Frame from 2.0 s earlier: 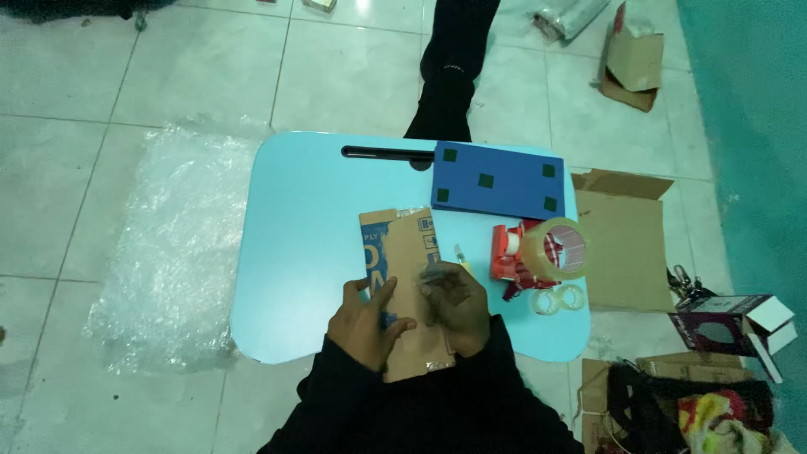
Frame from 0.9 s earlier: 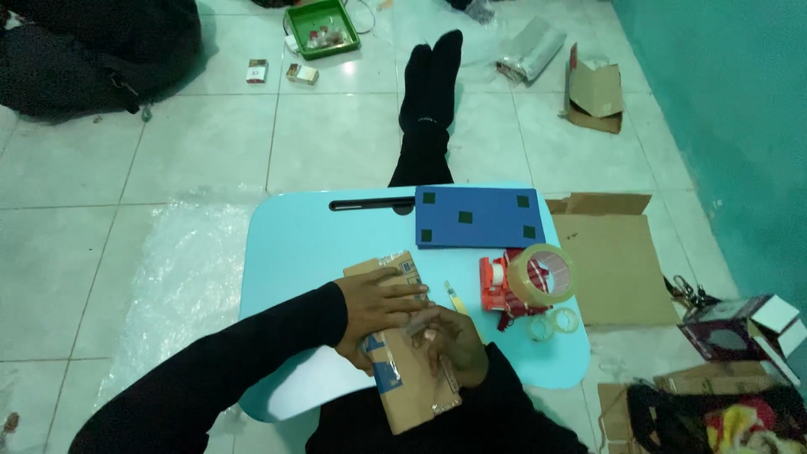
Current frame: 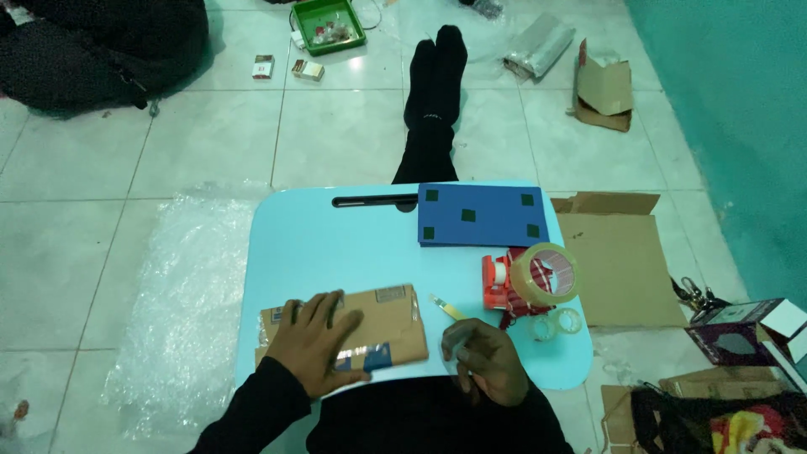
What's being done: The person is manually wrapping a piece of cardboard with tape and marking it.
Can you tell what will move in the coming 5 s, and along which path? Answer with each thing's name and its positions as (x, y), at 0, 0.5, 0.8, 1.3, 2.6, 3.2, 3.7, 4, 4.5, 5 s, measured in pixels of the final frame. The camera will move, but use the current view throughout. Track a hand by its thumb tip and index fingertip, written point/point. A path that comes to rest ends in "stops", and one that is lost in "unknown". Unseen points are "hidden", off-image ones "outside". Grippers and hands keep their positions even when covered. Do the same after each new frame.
folded brown cardboard with blue print: (343, 332) (352, 319) (356, 320) (370, 317) (387, 326) stops
strip of clear tape: (456, 359) (413, 346) (412, 343) (406, 321) (411, 313) (407, 314) (399, 311) stops
left hand: (368, 380)/(357, 312) (386, 355)/(360, 297) (387, 360)/(361, 299) (405, 346)/(367, 303) (391, 347)/(375, 309) (393, 352)/(378, 294) (395, 355)/(378, 296) (394, 355)/(375, 292) stops
right hand: (462, 349)/(454, 340) (418, 338)/(406, 331) (412, 333)/(405, 331) (419, 314)/(411, 300) (404, 305)/(409, 292) (399, 304)/(404, 292) (398, 304)/(402, 288) stops

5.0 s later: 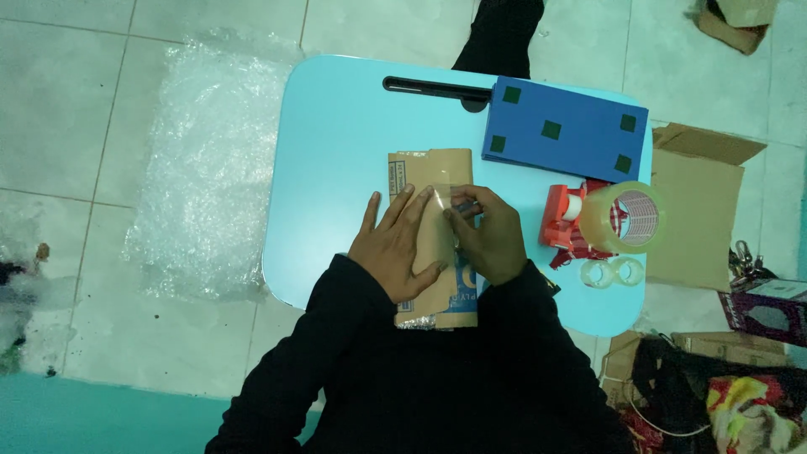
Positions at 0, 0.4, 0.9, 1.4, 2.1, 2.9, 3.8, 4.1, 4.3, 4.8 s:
strip of clear tape: (445, 219) (444, 215) (446, 212) (444, 211) (455, 226) (450, 236) (445, 233) (445, 234) (446, 235) (450, 238)
left hand: (437, 266)/(423, 196) (436, 266)/(423, 197) (439, 266)/(430, 203) (436, 265)/(436, 207) (442, 269)/(425, 191) (436, 273)/(421, 200) stops
right hand: (447, 213)/(455, 194) (446, 211)/(458, 192) (446, 211)/(459, 192) (446, 210)/(459, 190) (454, 215)/(469, 193) (452, 236)/(465, 214) stops

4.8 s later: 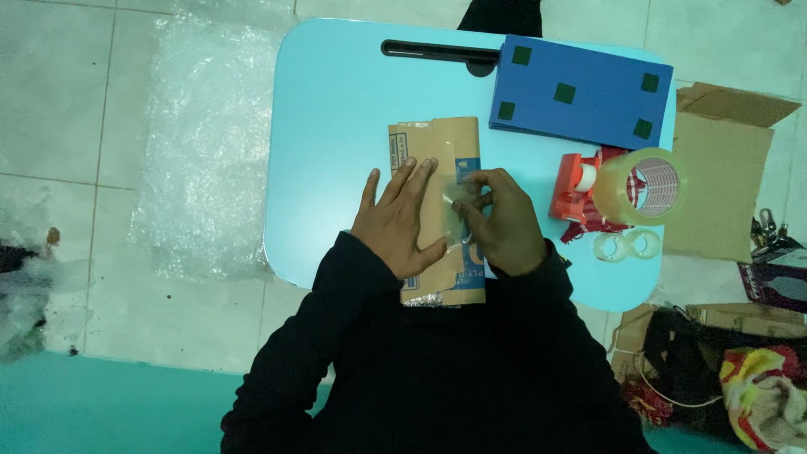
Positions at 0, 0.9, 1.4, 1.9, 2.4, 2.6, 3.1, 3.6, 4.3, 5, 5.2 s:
left hand: (445, 246)/(426, 165) (445, 244)/(429, 167) (446, 242)/(449, 195) (447, 244)/(447, 190) (443, 243)/(444, 177) (446, 245)/(446, 170) (444, 247)/(444, 152) (447, 250)/(446, 147) (446, 170)/(442, 151) stops
right hand: (457, 204)/(469, 182) (456, 203)/(470, 182) (455, 198)/(470, 180) (453, 200)/(471, 181) (454, 202)/(469, 180) (453, 203)/(469, 179) (452, 203)/(468, 181) (451, 204)/(466, 181) (449, 209)/(466, 182) (461, 230)/(485, 173) (463, 246)/(489, 190)

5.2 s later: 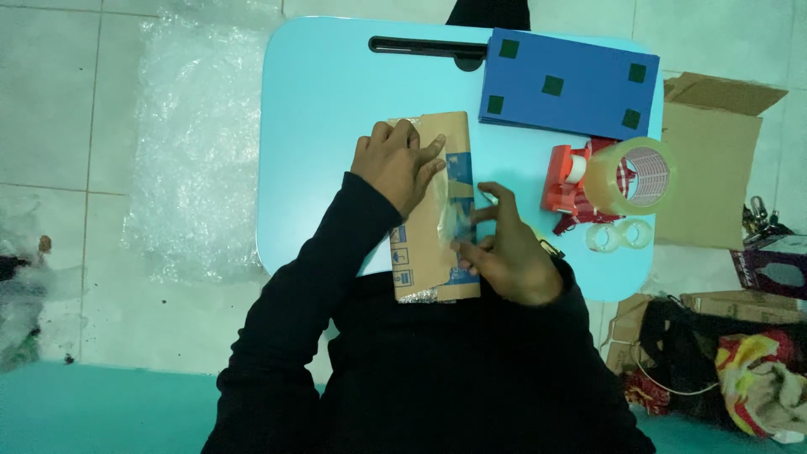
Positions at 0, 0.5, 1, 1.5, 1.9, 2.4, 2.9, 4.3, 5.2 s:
left hand: (441, 166)/(440, 143) (439, 170)/(441, 141) (445, 208)/(436, 137) (449, 236)/(436, 137) (451, 225)/(430, 153) (450, 231)/(431, 152) (451, 255)/(431, 154) (447, 258)/(434, 160) (448, 237)/(432, 150)
right hand: (459, 243)/(484, 185) (464, 246)/(483, 209) (461, 249)/(486, 210) (461, 250)/(486, 210) (464, 250)/(485, 211) (463, 250)/(486, 211) (461, 253)/(484, 215) (469, 244)/(490, 213) (485, 252)/(499, 221)

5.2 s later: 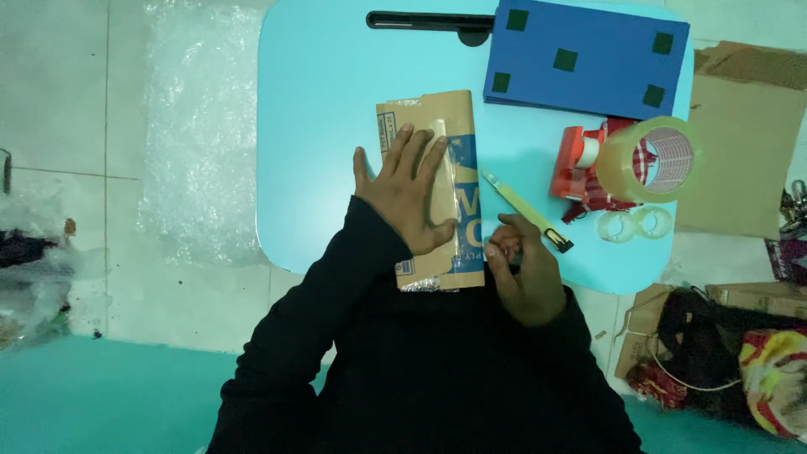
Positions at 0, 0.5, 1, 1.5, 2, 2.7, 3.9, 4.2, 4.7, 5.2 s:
folded brown cardboard with blue print: (432, 192) (437, 191) (391, 198) (406, 208) (424, 231) (429, 235) (430, 229) (427, 231) (428, 229) (426, 213)
strip of clear tape: (450, 187) (451, 184) (397, 185) (410, 191) (423, 212) (429, 216) (428, 212) (425, 212) (419, 206) (407, 202)
left hand: (452, 232)/(436, 142) (460, 220)/(429, 142) (385, 196)/(335, 148) (387, 196)/(385, 151) (403, 228)/(387, 193) (401, 217)/(392, 207) (408, 210)/(389, 211) (406, 212)/(383, 182) (393, 199)/(382, 177) (352, 209)/(367, 198)
right hand: (490, 249)/(505, 216) (489, 248)/(509, 220) (461, 237)/(480, 193) (470, 228)/(472, 175) (460, 224)/(465, 203) (471, 213)/(472, 204) (472, 208)/(474, 197) (472, 207)/(475, 186) (449, 242)/(448, 209) (401, 247)/(413, 197)

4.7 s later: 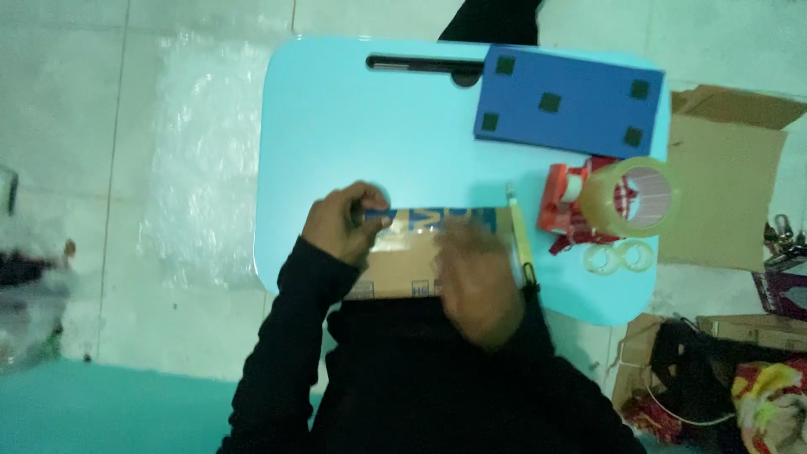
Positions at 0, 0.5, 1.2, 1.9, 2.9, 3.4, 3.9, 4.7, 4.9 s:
folded brown cardboard with blue print: (422, 253) (421, 239) (440, 238) (440, 238) (442, 245) (437, 253) (430, 230) (422, 223) (419, 225)
strip of clear tape: (415, 232) (404, 228) (417, 241) (419, 241) (421, 244) (418, 251) (409, 230) (401, 223) (399, 225)
left hand: (391, 225)/(381, 205) (352, 234)/(367, 224) (392, 291)/(406, 245) (414, 275)/(417, 232) (408, 327)/(416, 274) (403, 323)/(408, 273) (403, 313)/(399, 260) (398, 291)/(395, 284) (401, 301)/(397, 283)
right hand: (443, 266)/(442, 235) (397, 271)/(409, 224) (416, 233)/(417, 187) (437, 227)/(430, 174) (447, 223)/(433, 164) (441, 236)/(430, 174) (404, 305)/(409, 258) (401, 314)/(406, 247) (399, 316)/(406, 247)

